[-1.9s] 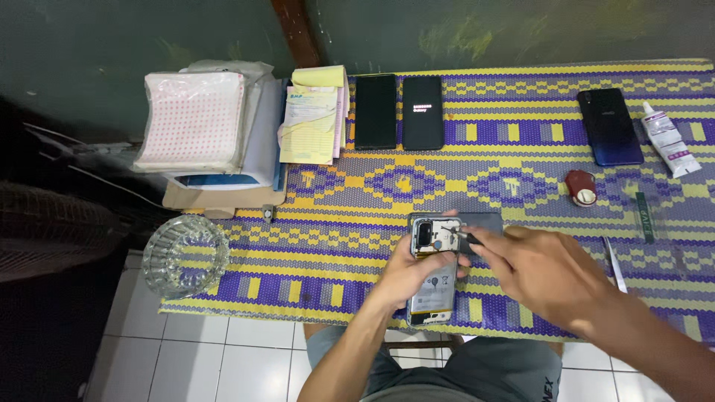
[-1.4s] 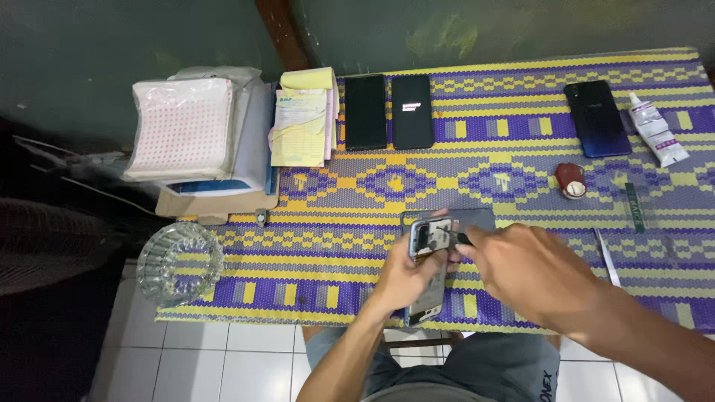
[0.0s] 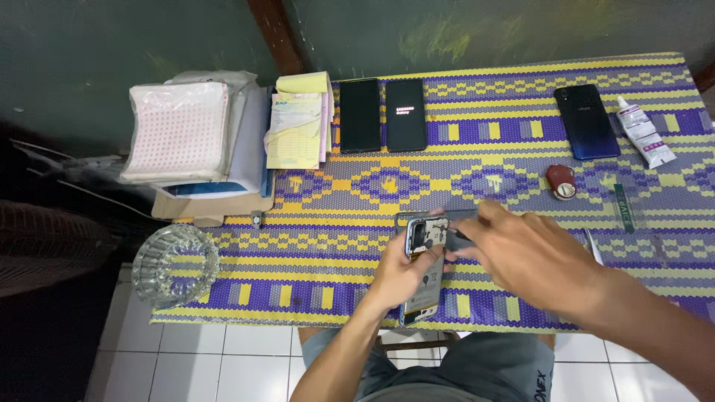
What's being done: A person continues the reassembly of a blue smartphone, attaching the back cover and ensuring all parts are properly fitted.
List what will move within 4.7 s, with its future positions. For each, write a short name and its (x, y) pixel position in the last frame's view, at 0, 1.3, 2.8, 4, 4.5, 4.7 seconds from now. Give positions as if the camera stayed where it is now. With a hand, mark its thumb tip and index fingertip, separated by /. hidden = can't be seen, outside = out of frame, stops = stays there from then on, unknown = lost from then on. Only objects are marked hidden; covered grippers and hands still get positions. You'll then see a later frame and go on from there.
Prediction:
blue smartphone with exposed battery: (423, 271) (425, 273) (423, 274) (407, 274) stops
black precision screwdriver: (460, 233) (456, 233) (462, 234) (481, 219) (447, 259) (439, 271)
left hand: (441, 250)/(442, 217) (443, 256)/(445, 218) (440, 260)/(449, 249) (422, 260)/(417, 216) (422, 265)/(424, 223) (419, 271)/(421, 220)
right hand: (478, 255)/(462, 235) (500, 250)/(460, 240) (454, 248)/(433, 223) (487, 229)/(461, 214) (452, 276)/(434, 252) (441, 283)/(427, 267)

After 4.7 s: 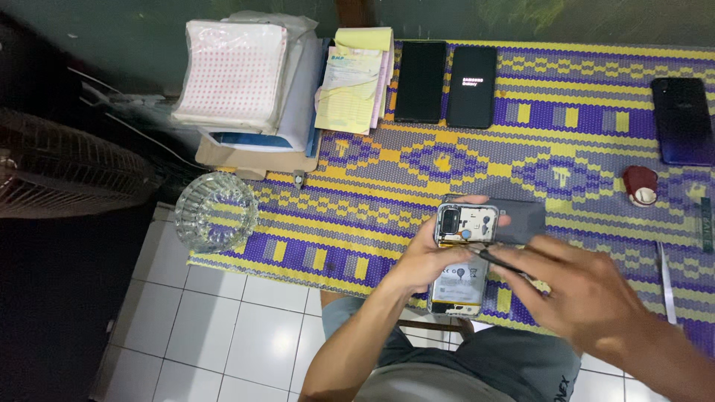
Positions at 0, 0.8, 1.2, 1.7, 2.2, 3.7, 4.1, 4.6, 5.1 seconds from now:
black precision screwdriver: (503, 265) (485, 254) (487, 253) (500, 237) (500, 242) (504, 247) (510, 246) (506, 245) (520, 241)
left hand: (477, 260)/(486, 207) (481, 235)/(485, 203) (479, 232)/(485, 201) (484, 245)/(491, 234) (485, 250)/(495, 195) (479, 241)/(497, 185) (478, 241)/(496, 187) (482, 246)/(502, 189) (481, 235)/(493, 185)
right hand: (502, 278)/(489, 258) (492, 280)/(480, 246) (481, 285)/(469, 234) (522, 261)/(480, 245) (520, 262)/(514, 258) (516, 260)/(475, 235) (500, 257)/(471, 232) (497, 257)/(473, 224) (506, 253)/(480, 228)

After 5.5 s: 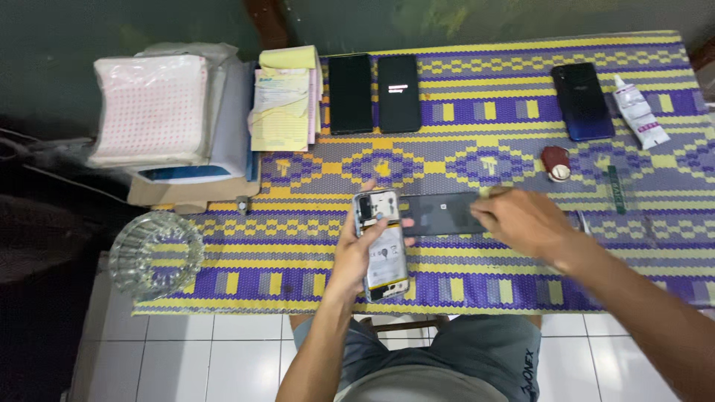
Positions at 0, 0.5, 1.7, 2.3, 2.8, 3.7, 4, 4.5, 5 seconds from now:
blue smartphone with exposed battery: (382, 246) (385, 248) (392, 250) (398, 247) (399, 250) (404, 250) (404, 249) (395, 249) (434, 256)
black precision screwdriver: (487, 201) (490, 189) (423, 247) (447, 244) (430, 239) (433, 235) (434, 233) (467, 215) (492, 224)
left hand: (388, 226)/(374, 187) (398, 240)/(398, 213) (405, 239)/(396, 196) (408, 234)/(407, 195) (410, 231)/(409, 195) (414, 237)/(415, 201) (415, 232)/(415, 199) (413, 245)/(421, 219) (454, 258)/(458, 238)
right hand: (480, 220)/(497, 241) (488, 224)/(461, 188) (434, 269)/(418, 240) (476, 283)/(424, 248) (437, 262)/(437, 243) (453, 255)/(445, 253) (461, 254)/(441, 248) (472, 233)/(466, 209) (488, 232)/(481, 235)

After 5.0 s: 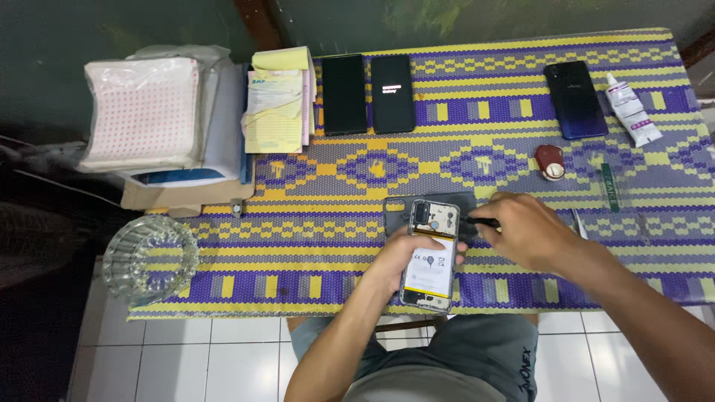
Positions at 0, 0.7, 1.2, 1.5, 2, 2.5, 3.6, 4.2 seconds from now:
blue smartphone with exposed battery: (430, 255) (415, 248) (415, 250) (411, 253) stops
black precision screwdriver: (487, 222) (484, 236) (471, 236) (460, 237) (455, 231) (453, 235) (455, 225) (452, 225)
left hand: (449, 257)/(454, 236) (430, 249)/(440, 226) (431, 251)/(439, 229) (441, 258)/(438, 226) (426, 251)/(435, 217) (425, 252)/(433, 230) stops
right hand: (484, 230)/(477, 234) (473, 248)/(464, 232) (470, 248)/(451, 232) (471, 258)/(445, 257) (464, 250)/(451, 242) (456, 251)/(436, 220) (467, 243)/(450, 238) (478, 244)/(440, 232)

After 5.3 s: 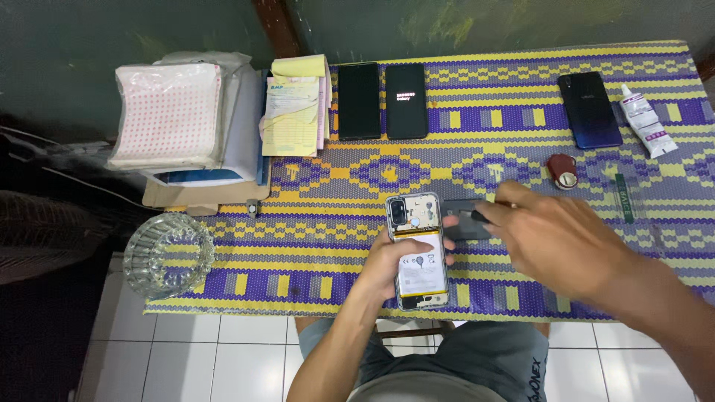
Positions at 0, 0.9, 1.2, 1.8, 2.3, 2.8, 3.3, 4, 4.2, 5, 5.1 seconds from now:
blue smartphone with exposed battery: (418, 251) (452, 249) (444, 259) (431, 249) (431, 248) (435, 247) (434, 250) (432, 259) stops
black precision screwdriver: (483, 218) (515, 205) (490, 195) (480, 222) (477, 222) (470, 221) (461, 216) (452, 209) (455, 214) stops
left hand: (432, 256)/(451, 228) (339, 232)/(442, 225) (464, 275)/(453, 219) (438, 256)/(430, 204) (440, 254)/(432, 200) (447, 249)/(422, 190) (445, 254)/(432, 203) (442, 234)/(442, 205) (442, 233)/(446, 211) stops
right hand: (502, 233)/(482, 214) (491, 217)/(484, 212) (474, 211)/(465, 185) (469, 230)/(465, 210) (466, 231)/(462, 208) (469, 235)/(456, 217) (490, 239)/(452, 223) (480, 233)/(484, 243) (472, 237)/(457, 213) (457, 245)/(454, 219) (480, 234)/(484, 240)

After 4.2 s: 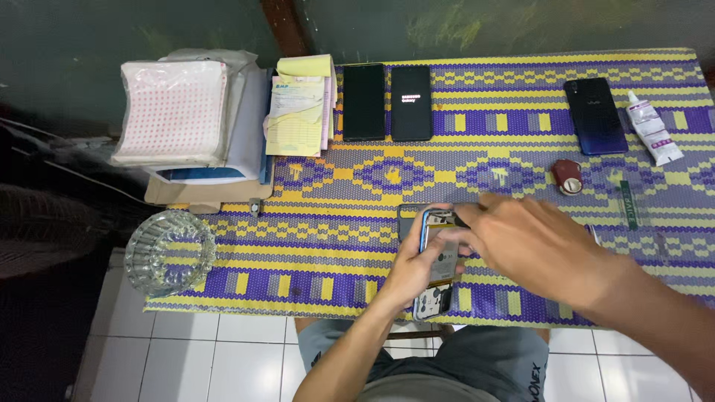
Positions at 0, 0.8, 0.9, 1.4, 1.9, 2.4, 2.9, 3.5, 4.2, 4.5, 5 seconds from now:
right hand: (477, 243)/(462, 217) (462, 250)/(459, 223) (486, 239)/(489, 246) (461, 253)/(460, 219) (470, 234)/(475, 235) (460, 236)/(460, 236) (469, 236)/(459, 218) (466, 237)/(452, 223) (492, 251)/(444, 224) (486, 242)/(466, 234) (481, 240)/(478, 247)

